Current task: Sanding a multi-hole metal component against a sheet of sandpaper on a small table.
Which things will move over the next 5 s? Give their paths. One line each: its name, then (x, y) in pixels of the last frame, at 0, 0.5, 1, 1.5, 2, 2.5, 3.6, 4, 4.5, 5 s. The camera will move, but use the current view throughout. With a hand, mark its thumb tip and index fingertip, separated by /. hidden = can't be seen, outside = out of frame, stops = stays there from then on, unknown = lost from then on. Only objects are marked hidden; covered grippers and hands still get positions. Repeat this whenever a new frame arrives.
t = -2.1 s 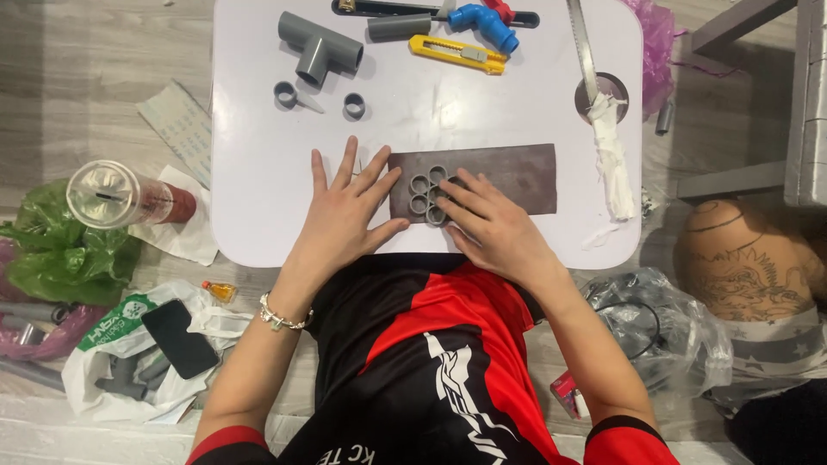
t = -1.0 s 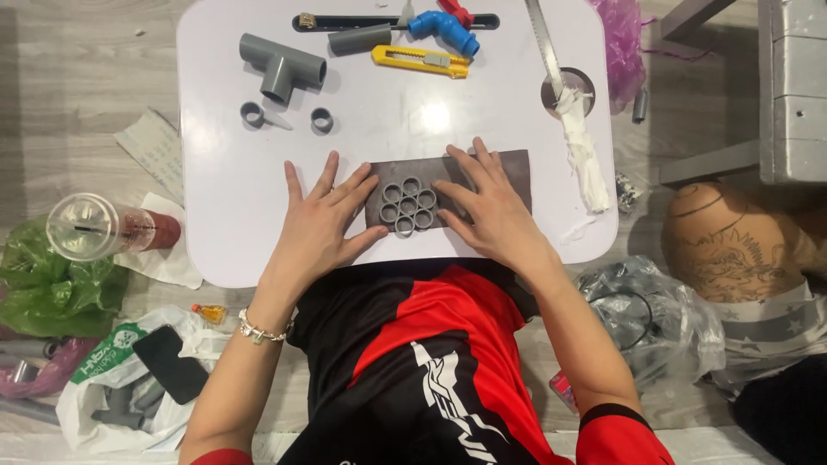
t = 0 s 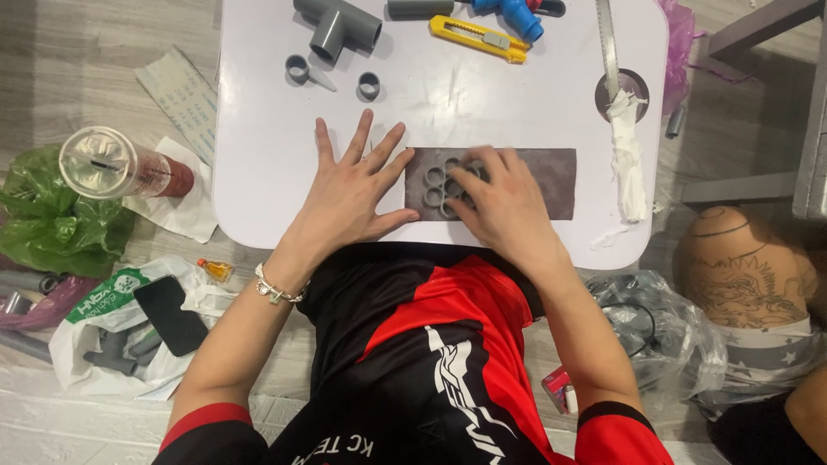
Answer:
gray flower-shaped cluster of rings: (452, 189) (446, 189) (454, 182) (441, 188) (444, 181) (443, 184) (439, 170) (443, 175) (445, 187) (441, 173)
right hand: (453, 197)/(451, 171) (449, 198)/(447, 175) (453, 196)/(449, 170) (449, 196)/(436, 174) (442, 189)/(434, 160) (435, 187)/(425, 163) (432, 176)/(425, 157) (433, 181)/(422, 163) (434, 190)/(423, 172) (430, 178)/(422, 160)

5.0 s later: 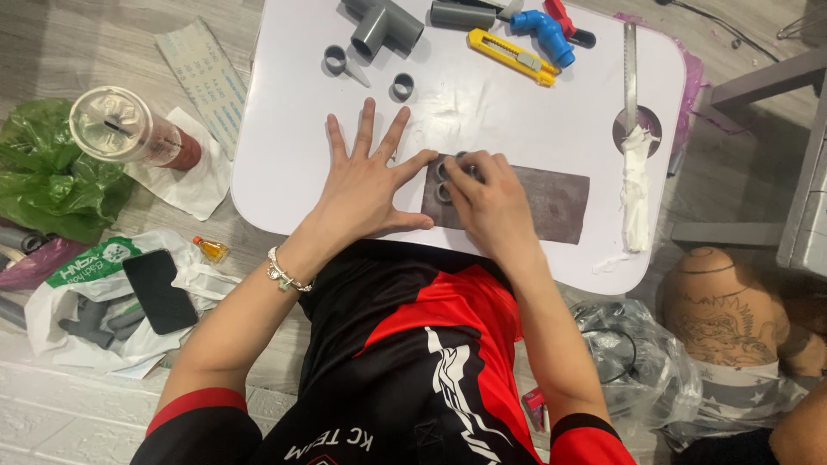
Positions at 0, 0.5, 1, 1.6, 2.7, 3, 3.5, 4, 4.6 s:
gray flower-shaped cluster of rings: (460, 181) (457, 197) (464, 186) (462, 199) (465, 202) (464, 200) (474, 188) (462, 182) (472, 194)
right hand: (449, 185)/(443, 165) (447, 195)/(445, 176) (453, 183)/(455, 167) (451, 197)/(448, 177) (457, 204)/(448, 188) (453, 204)/(444, 185) (461, 193)/(456, 174) (451, 188)/(444, 170) (460, 200)/(453, 181)

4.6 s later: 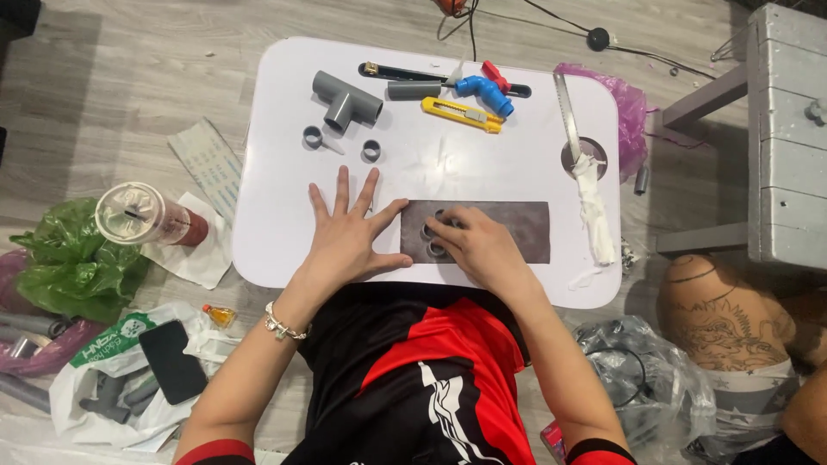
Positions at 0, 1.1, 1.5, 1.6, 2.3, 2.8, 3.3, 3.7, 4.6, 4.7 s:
right hand: (434, 240)/(426, 224) (434, 238)/(426, 224) (435, 234)/(427, 219) (428, 237)/(419, 224) (433, 235)/(421, 221) (435, 248)/(423, 235) (441, 240)/(428, 227) (439, 239)/(426, 226) (434, 255)/(417, 246) (440, 250)/(421, 241)

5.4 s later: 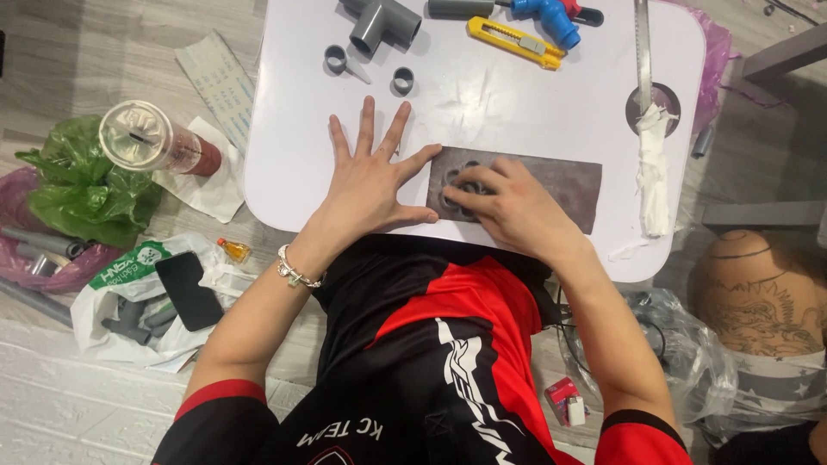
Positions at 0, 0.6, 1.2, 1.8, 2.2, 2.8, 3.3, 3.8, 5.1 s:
gray flower-shaped cluster of rings: (467, 190) (462, 197) (470, 179) (477, 176) (474, 174) (477, 196) (463, 183) (464, 196) (467, 190)
right hand: (470, 207)/(444, 196) (467, 215)/(441, 202) (470, 194)/(446, 178) (478, 189)/(454, 174) (475, 188)/(452, 173) (480, 201)/(455, 189) (459, 194)/(442, 181) stops

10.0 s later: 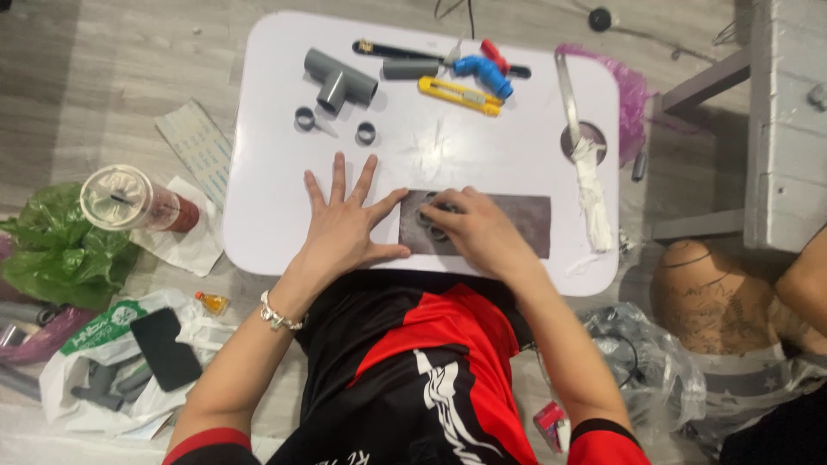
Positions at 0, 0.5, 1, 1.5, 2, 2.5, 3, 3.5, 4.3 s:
right hand: (436, 225)/(421, 214) (425, 236)/(411, 224) (435, 237)/(420, 227) (436, 228)/(423, 215) (428, 224)/(412, 214) (436, 227)/(425, 209) (431, 233)/(417, 207) (458, 229)/(453, 201) (446, 237)/(447, 207)

